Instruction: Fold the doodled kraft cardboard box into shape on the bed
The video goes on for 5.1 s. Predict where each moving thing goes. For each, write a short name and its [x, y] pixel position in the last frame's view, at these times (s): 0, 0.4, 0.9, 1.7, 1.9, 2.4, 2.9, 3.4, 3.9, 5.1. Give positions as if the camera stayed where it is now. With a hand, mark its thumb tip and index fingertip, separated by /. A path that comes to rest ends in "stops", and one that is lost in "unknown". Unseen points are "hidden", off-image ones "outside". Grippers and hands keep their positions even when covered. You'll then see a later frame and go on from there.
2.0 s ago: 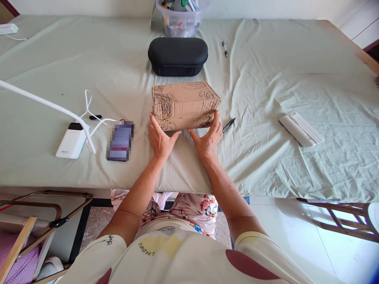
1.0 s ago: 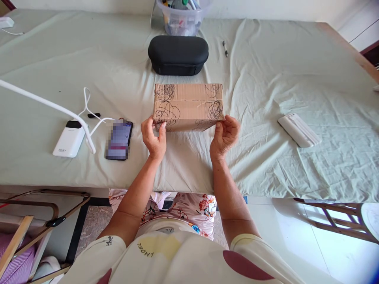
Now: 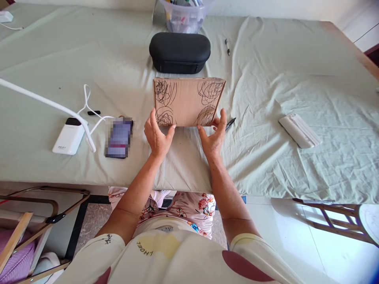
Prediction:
doodled kraft cardboard box: [188, 102] [188, 103] [180, 98] [184, 101] [184, 100] [181, 97] [188, 94] [177, 93] [179, 95] [198, 96]
left hand: [174, 124]/[154, 110] [179, 125]/[158, 110] [178, 127]/[168, 111] [184, 131]/[179, 119] [184, 130]/[175, 120] [174, 126]/[165, 117] [166, 119]/[163, 116] [170, 121]/[161, 118] [186, 128]/[157, 110] [173, 123]/[171, 108]
right hand: [197, 127]/[221, 109] [191, 128]/[218, 109] [192, 129]/[194, 122] [207, 122]/[214, 108] [206, 122]/[216, 108] [203, 122]/[210, 112] [186, 129]/[190, 120] [189, 128]/[194, 121] [182, 135]/[184, 126] [233, 119]/[233, 114]

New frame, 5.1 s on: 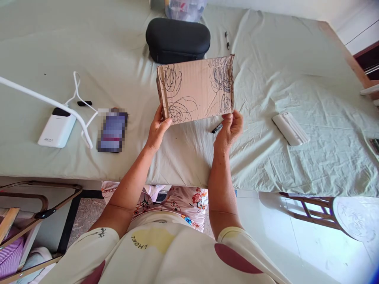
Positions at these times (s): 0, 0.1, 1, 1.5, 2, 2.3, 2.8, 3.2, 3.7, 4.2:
doodled kraft cardboard box: [197, 89] [191, 90] [187, 101] [188, 97] [187, 100] [187, 100] [186, 102] [185, 97] [188, 95] [182, 102]
left hand: [170, 116]/[168, 101] [162, 113]/[165, 102] [169, 117]/[152, 98] [182, 125]/[145, 98] [181, 125]/[149, 100] [182, 124]/[148, 100] [155, 114]/[150, 108] [162, 123]/[149, 108] [162, 117]/[150, 106] [166, 117]/[160, 107]
right hand: [231, 115]/[230, 110] [225, 114]/[221, 112] [192, 124]/[224, 102] [186, 124]/[229, 105] [183, 126]/[223, 105] [183, 126]/[221, 104] [213, 119]/[217, 108] [198, 124]/[202, 116] [202, 121]/[212, 109] [210, 119]/[210, 112]

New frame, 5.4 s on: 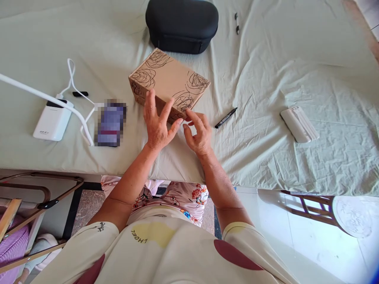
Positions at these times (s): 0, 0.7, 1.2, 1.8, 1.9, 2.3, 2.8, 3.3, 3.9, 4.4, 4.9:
doodled kraft cardboard box: [169, 84] [181, 85] [181, 82] [183, 84] [185, 85] [192, 85] [202, 72] [193, 64] [194, 69] [187, 87] [175, 91]
left hand: [185, 119]/[173, 99] [177, 112]/[178, 110] [166, 120]/[160, 106] [181, 122]/[165, 109] [183, 121]/[165, 109] [175, 115]/[165, 108] [167, 119]/[167, 103] [168, 112]/[158, 94] [171, 110]/[161, 97] [165, 110]/[159, 96] [160, 105]/[154, 91]
right hand: [186, 124]/[183, 109] [206, 114]/[215, 97] [194, 121]/[200, 108] [183, 120]/[201, 110] [184, 119]/[204, 109] [210, 114]/[213, 105] [220, 119]/[228, 100] [195, 112]/[214, 93] [197, 113]/[208, 96] [205, 117]/[203, 104] [182, 125]/[179, 112]

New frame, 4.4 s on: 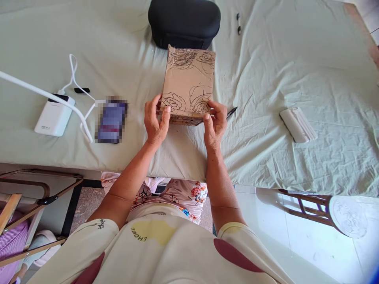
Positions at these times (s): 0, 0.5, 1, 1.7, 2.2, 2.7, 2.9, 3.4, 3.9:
doodled kraft cardboard box: [188, 85] [177, 89] [184, 84] [191, 90] [194, 87] [194, 86] [192, 87] [197, 86] [194, 91]
left hand: [166, 108]/[161, 94] [161, 102]/[155, 89] [185, 119]/[178, 99] [168, 112]/[174, 104] [167, 105]/[164, 104] [163, 118]/[163, 115] [163, 117]/[162, 114] [163, 108]/[159, 103] [166, 109]/[157, 88]
right hand: [206, 115]/[204, 102] [183, 123]/[180, 110] [185, 121]/[179, 107] [209, 110]/[223, 93] [209, 110]/[230, 96] [204, 116]/[214, 108] [205, 116]/[211, 111] [217, 110]/[228, 98] [223, 111]/[228, 100]

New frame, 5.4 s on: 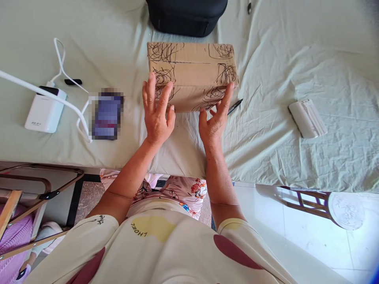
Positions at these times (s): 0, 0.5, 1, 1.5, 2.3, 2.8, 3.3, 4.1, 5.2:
doodled kraft cardboard box: [192, 76] [191, 74] [192, 76] [193, 74] [191, 83] [183, 75] [185, 74] [185, 66] [188, 64]
left hand: [172, 106]/[171, 83] [177, 109]/[159, 77] [170, 104]/[157, 80] [185, 111]/[164, 85] [172, 106]/[168, 94] [186, 124]/[189, 103] [162, 99]/[162, 87] [176, 110]/[175, 89] [171, 104]/[173, 82]

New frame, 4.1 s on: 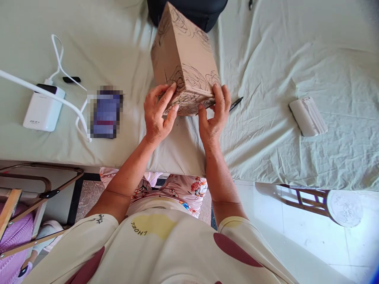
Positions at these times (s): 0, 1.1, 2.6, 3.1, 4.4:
doodled kraft cardboard box: [185, 62] [188, 60] [199, 56] [179, 66] [180, 73]
left hand: [176, 108]/[174, 86] [171, 102]/[173, 79] [174, 105]/[175, 89] [160, 100]/[167, 87] [155, 97]/[152, 80]
right hand: [201, 104]/[210, 86] [191, 108]/[213, 79] unknown

